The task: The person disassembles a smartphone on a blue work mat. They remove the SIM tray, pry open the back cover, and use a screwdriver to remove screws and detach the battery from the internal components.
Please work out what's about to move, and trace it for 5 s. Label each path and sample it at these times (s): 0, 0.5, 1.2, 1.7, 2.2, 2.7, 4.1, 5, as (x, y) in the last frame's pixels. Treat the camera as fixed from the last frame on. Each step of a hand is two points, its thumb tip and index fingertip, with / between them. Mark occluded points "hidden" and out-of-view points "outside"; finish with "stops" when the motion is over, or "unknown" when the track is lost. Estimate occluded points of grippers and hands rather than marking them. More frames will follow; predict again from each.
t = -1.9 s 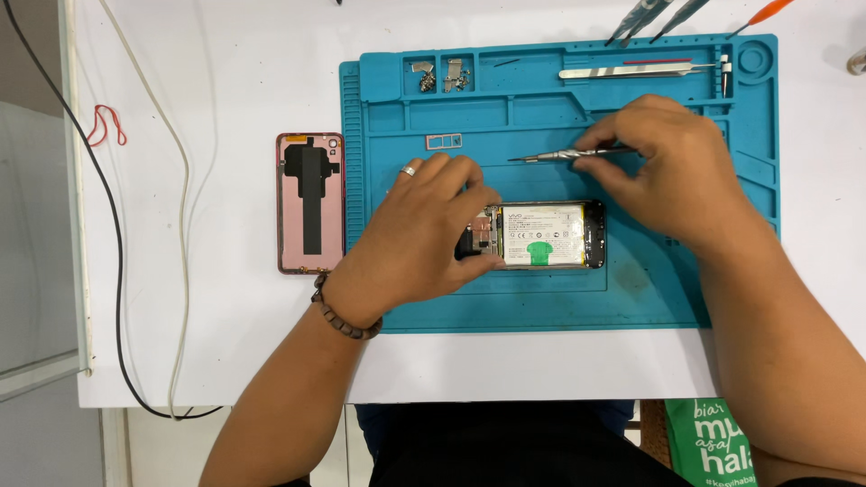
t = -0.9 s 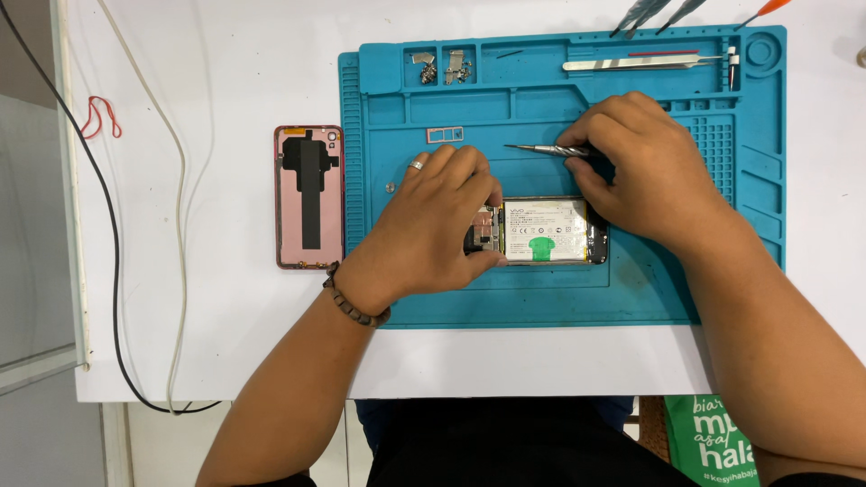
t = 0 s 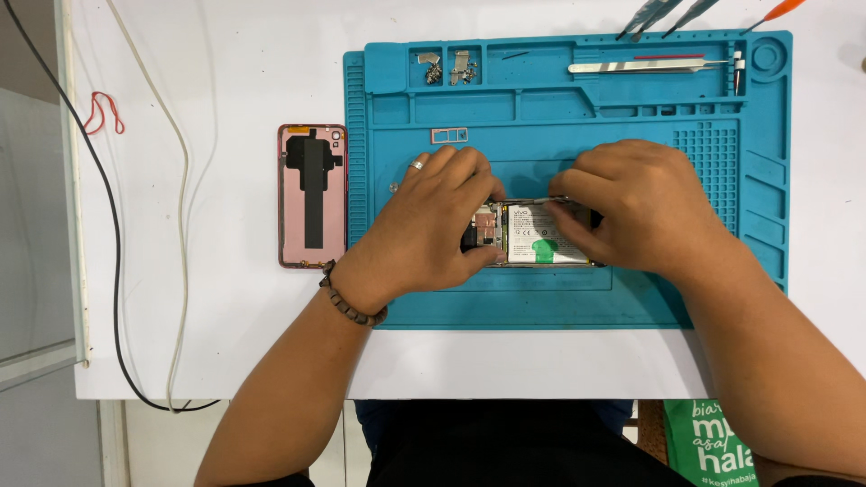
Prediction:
silver precision screwdriver: (555, 199) (548, 202) (562, 198) (600, 149) (595, 141) (591, 141) (611, 144) (611, 144)
thin metal bracket strip: (499, 233) (499, 233) (498, 230) (482, 216) (443, 120) (457, 108) (460, 116) (460, 116)
left hand: (503, 260)/(498, 206) (503, 261)/(498, 204) (502, 259)/(501, 207) (495, 224)/(494, 225) (418, 127)/(419, 126) (420, 114)/(428, 123) (492, 269)/(508, 191) (527, 230)/(525, 174)
right hand: (553, 198)/(560, 200) (549, 200)/(567, 210) (550, 206)/(557, 198) (594, 154)/(599, 147) (586, 148)/(596, 137) (579, 151)/(591, 135) (535, 279)/(534, 191) (559, 195)/(554, 184)

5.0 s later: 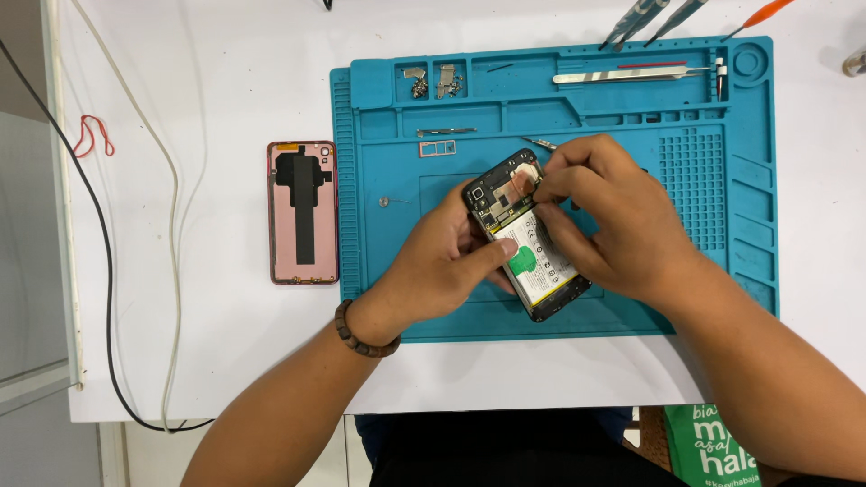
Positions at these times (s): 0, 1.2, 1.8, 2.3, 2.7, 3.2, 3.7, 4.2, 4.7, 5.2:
opened black smartphone: (526, 235) (522, 241) (482, 189) (489, 194) (499, 201) (541, 258) (539, 257) (538, 258) (538, 267) (542, 272)
white phone battery: (536, 256) (530, 261) (497, 204) (501, 213) (509, 219) (541, 279) (537, 275) (536, 277) (538, 285) (539, 294)
left hand: (516, 244)/(513, 187) (514, 249)/(520, 199) (466, 200)/(466, 153) (461, 198)/(469, 157) (487, 237)/(496, 139) (520, 258)/(544, 208) (518, 261)/(541, 209) (521, 263)/(545, 210) (533, 274)/(547, 219) (540, 283)/(555, 221)
right hand: (547, 208)/(542, 197) (549, 210)/(538, 196) (525, 230)/(540, 146) (542, 214)/(531, 220) (545, 221)/(530, 229) (583, 360)/(595, 316) (577, 356)/(591, 310) (569, 358)/(589, 310) (561, 352)/(591, 308) (573, 342)/(595, 310)

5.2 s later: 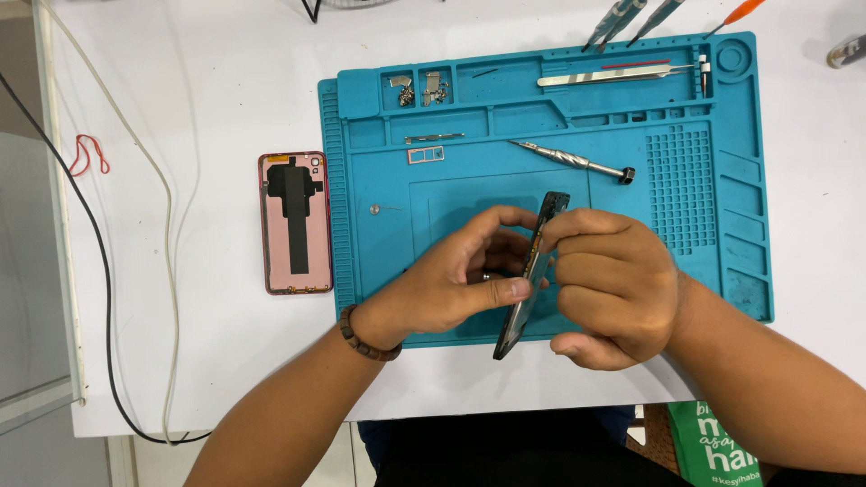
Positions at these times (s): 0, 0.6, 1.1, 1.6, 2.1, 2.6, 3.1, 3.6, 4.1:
opened black smartphone: (532, 275) (527, 266) (517, 249) (478, 210) (463, 195) (444, 198) (433, 203) (428, 194) (434, 191)
white phone battery: (529, 296) (534, 288) (528, 274) (533, 230) (542, 206) (551, 163) (540, 157) stops
left hand: (527, 286)/(542, 224) (524, 274)/(538, 218) (508, 254)/(519, 198) (480, 229)/(472, 158) (477, 233)/(440, 144) (476, 241)/(412, 138) (469, 238)/(396, 144) (462, 230)/(383, 126) (458, 228)/(374, 114)
right hand: (556, 345)/(580, 312) (532, 321)/(545, 293) (556, 273)/(528, 270) (532, 256)/(536, 244) (533, 220)/(561, 221) (569, 186)/(605, 177) (567, 165)/(590, 137) (565, 169)/(574, 132) (565, 172)/(563, 129)

